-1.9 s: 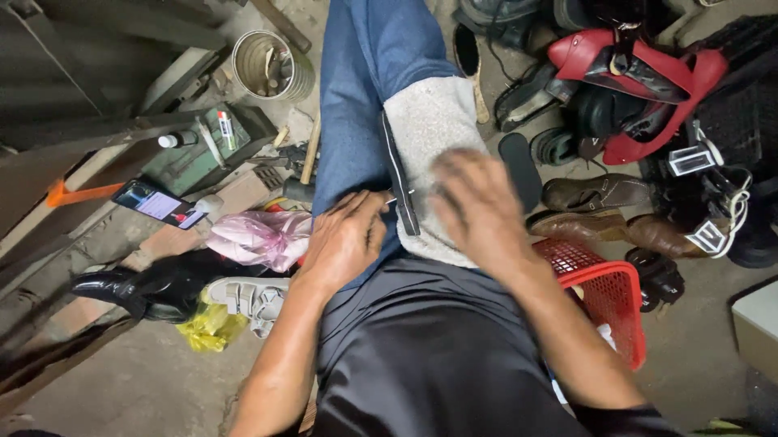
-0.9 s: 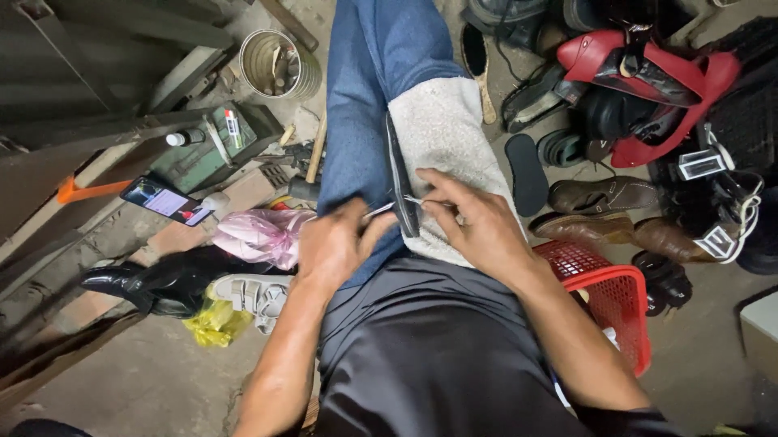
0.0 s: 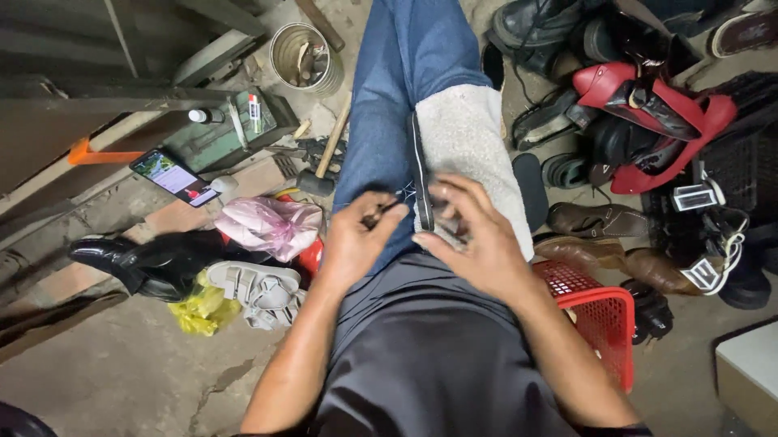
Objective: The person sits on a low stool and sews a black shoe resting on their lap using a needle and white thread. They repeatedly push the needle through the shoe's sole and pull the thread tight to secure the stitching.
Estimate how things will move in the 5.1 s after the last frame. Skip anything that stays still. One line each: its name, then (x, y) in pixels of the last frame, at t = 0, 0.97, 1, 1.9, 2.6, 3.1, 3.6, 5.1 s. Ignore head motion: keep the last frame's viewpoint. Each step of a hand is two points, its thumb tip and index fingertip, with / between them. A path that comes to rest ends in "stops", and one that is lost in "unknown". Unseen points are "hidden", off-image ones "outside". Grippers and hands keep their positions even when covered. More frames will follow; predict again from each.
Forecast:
black shoe sole with white stitching: (421, 172) (417, 176) (417, 176) (411, 177) (425, 172) (442, 170) (441, 167) (424, 173)
stitching awl needle: (379, 214) (386, 218) (378, 223) (382, 213) (410, 213) (444, 193) (457, 197) (412, 203)
white thread: (402, 197) (404, 198) (400, 201) (397, 201) (418, 210) (386, 204) (397, 198) (438, 200)
left hand: (401, 212)/(393, 206) (394, 226)/(394, 222) (386, 238)/(386, 234) (389, 219)/(388, 200) (412, 219)/(424, 204) (436, 213)/(448, 190) (442, 222)/(458, 199) (408, 207)/(413, 208)
right hand: (420, 239)/(432, 189) (430, 230)/(447, 214) (431, 231)/(447, 215) (427, 211)/(434, 219) (429, 225)/(451, 224) (473, 212)/(485, 229) (477, 210)/(483, 226) (455, 226)/(451, 224)

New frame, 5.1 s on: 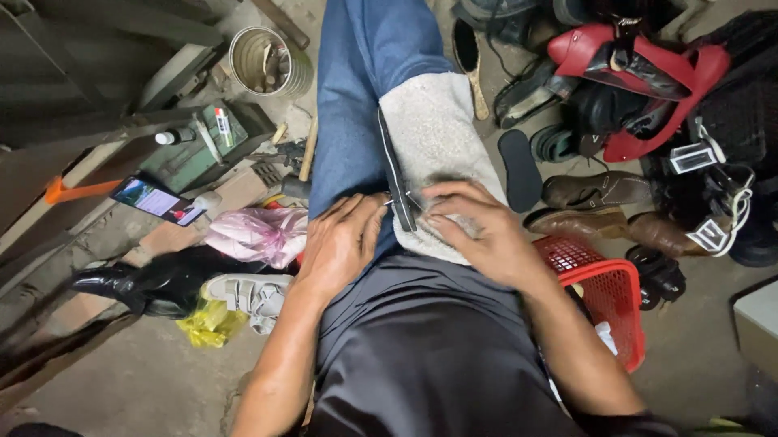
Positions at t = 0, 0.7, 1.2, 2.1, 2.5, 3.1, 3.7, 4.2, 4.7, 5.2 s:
black shoe sole with white stitching: (396, 170) (391, 173) (392, 172) (394, 171) (393, 169) (391, 168) (391, 168) (409, 163) (418, 160) (417, 161)
stitching awl needle: (385, 203) (367, 213) (348, 225) (385, 208) (370, 241) (251, 249) (377, 215) (411, 206) (434, 194) (433, 194)
white thread: (411, 198) (404, 201) (369, 206) (377, 198) (413, 200) (344, 218) (378, 211) (336, 223) stops
left hand: (381, 208)/(389, 208) (386, 226)/(347, 231) (365, 229)/(349, 250) (382, 208)/(367, 242) (385, 248)/(390, 243) (264, 248)/(253, 231) (386, 219)/(394, 204) (411, 215)/(425, 201) (420, 223)/(430, 199) (421, 222)/(433, 201)
right hand: (432, 223)/(427, 221) (427, 210)/(417, 180) (453, 239)/(462, 263) (406, 220)/(417, 201) (408, 229)/(424, 206) (466, 182)/(470, 176) (448, 216)/(449, 239) (433, 212)/(461, 228) (458, 197)/(472, 211) (457, 198)/(465, 210)

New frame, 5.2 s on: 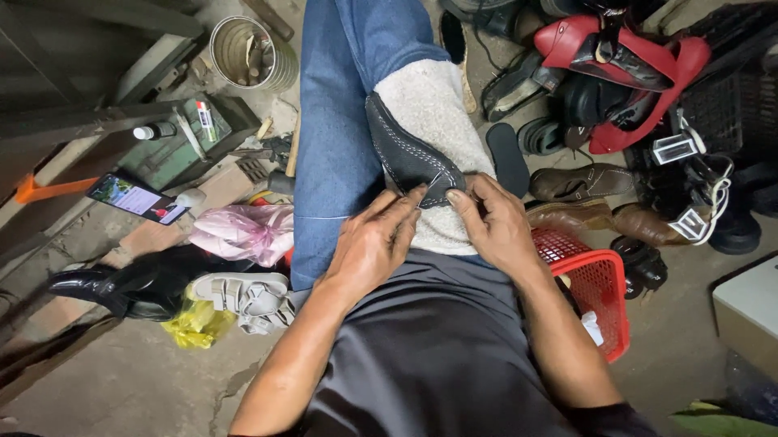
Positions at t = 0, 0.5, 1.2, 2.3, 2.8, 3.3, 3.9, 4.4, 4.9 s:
black shoe sole with white stitching: (410, 154) (400, 161) (381, 164) stops
stitching awl needle: (427, 188) (403, 195) (373, 199) (371, 206) (342, 217) (340, 211) (364, 195) (281, 256) (305, 218)
white thread: (328, 218) (328, 218) (394, 190) (402, 195) (369, 201) (370, 196) (376, 186) (348, 212) (351, 200)
left hand: (414, 217)/(426, 196) (390, 217)/(409, 207) (366, 208)/(374, 208) (386, 212)/(374, 214) (363, 224)/(337, 238) (359, 208)/(349, 192) (370, 200)/(367, 200) (287, 270)/(289, 256) (320, 213)/(311, 191)
right hand: (451, 192)/(459, 205) (423, 207)/(444, 212) (468, 170)/(471, 150) (423, 206)/(413, 177) (428, 210)/(438, 227) (432, 204)/(439, 170) (398, 218)/(415, 184) (484, 165)/(488, 188) (410, 198)/(415, 191)

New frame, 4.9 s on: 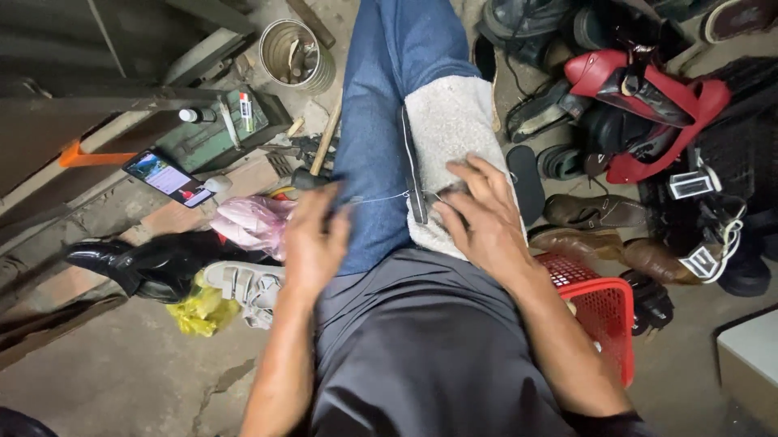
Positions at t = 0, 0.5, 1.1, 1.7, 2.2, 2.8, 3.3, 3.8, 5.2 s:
black shoe sole with white stitching: (415, 166) (425, 162) (448, 158) (627, 135) (506, 157) (466, 209) (461, 177) (435, 187) (445, 177)
stitching awl needle: (332, 212) (409, 208) (405, 196) (404, 161) (376, 167) (188, 253) (440, 204) (457, 181) (434, 168)
white thread: (379, 199) (418, 199) (426, 187) (527, 173) (429, 174) (348, 215) (324, 189) (324, 189) hidden
left hand: (347, 209)/(341, 187) (410, 216)/(422, 201) (413, 202)/(419, 183) (413, 167)/(414, 147) (386, 174)/(390, 161) (209, 246)/(201, 231) (412, 246)/(428, 209) (426, 216)/(455, 183) (414, 180)/(443, 171)
right hand: (437, 204)/(442, 198) (422, 219)/(444, 196) (443, 195)/(473, 210) (672, 226)/(634, 255) (552, 204)/(559, 174) (518, 199)/(521, 203) (509, 188)/(514, 179) (465, 190)/(471, 193) (430, 194)/(452, 182)

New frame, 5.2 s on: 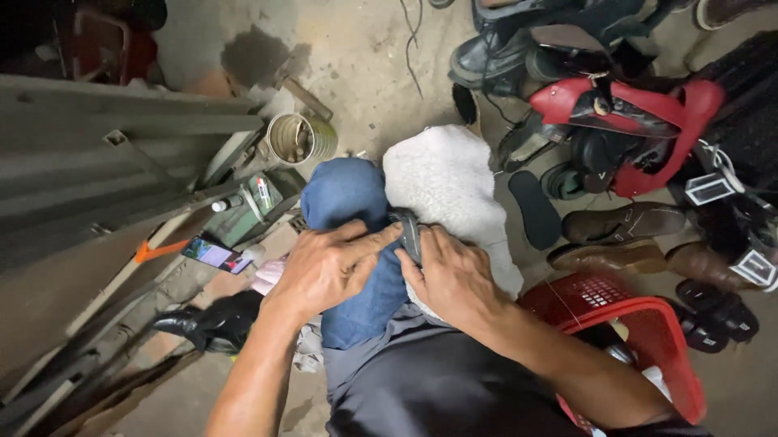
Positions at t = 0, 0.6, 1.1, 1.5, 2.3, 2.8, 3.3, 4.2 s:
black shoe sole with white stitching: (407, 235) (396, 247) (393, 249) (401, 248) (372, 249) (372, 249) (406, 229) (415, 224)
stitching awl needle: (391, 233) (376, 226) (377, 233) (369, 237) (342, 257) (339, 246) (391, 241) (208, 318)
white thread: hidden (411, 225) (408, 226) (413, 232) (356, 241) (361, 235) (312, 250) (295, 270)
left hand: (375, 245)/(400, 234) (357, 244)/(383, 234) (374, 236)/(382, 235) (391, 250)/(356, 249) (358, 257)/(356, 269) (349, 239)/(352, 228) (399, 247)/(394, 266) (205, 311)/(205, 321)
right hand: (400, 249)/(420, 236) (416, 227)/(418, 213) (428, 229)/(415, 219) (430, 243)/(418, 207) (553, 262)/(557, 274) (382, 256)/(407, 199) (419, 241)/(431, 248) (485, 210)/(481, 219)

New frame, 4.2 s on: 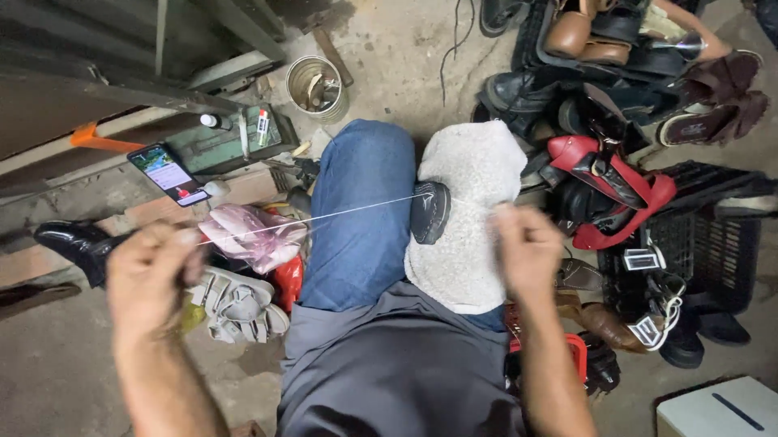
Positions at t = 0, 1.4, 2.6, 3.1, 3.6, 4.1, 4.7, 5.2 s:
black shoe sole with white stitching: (429, 211) (450, 211) (442, 212) (427, 210) (426, 211) (421, 213) (444, 204) (442, 205)
stitching awl needle: (188, 249) (445, 196) (445, 210) (414, 200) (412, 197) (337, 197) (444, 208) (451, 201)
white thread: (316, 218) (356, 214) hidden (421, 204) (413, 219) (402, 221) (338, 208) (338, 208)
left hand: (188, 240)/(182, 252) (424, 215)/(437, 197) (421, 222)/(446, 213) (404, 204)/(411, 203) (409, 205)/(415, 202) (353, 212)/(316, 217) (414, 223)/(433, 212) (420, 216)/(446, 209)
right hand: (501, 212)/(493, 221) (459, 218)/(483, 240) (442, 226)/(466, 244) (450, 206)/(455, 193) (451, 210)/(442, 193) (464, 221)/(462, 190) (462, 215)/(474, 238) (461, 216)/(472, 238)

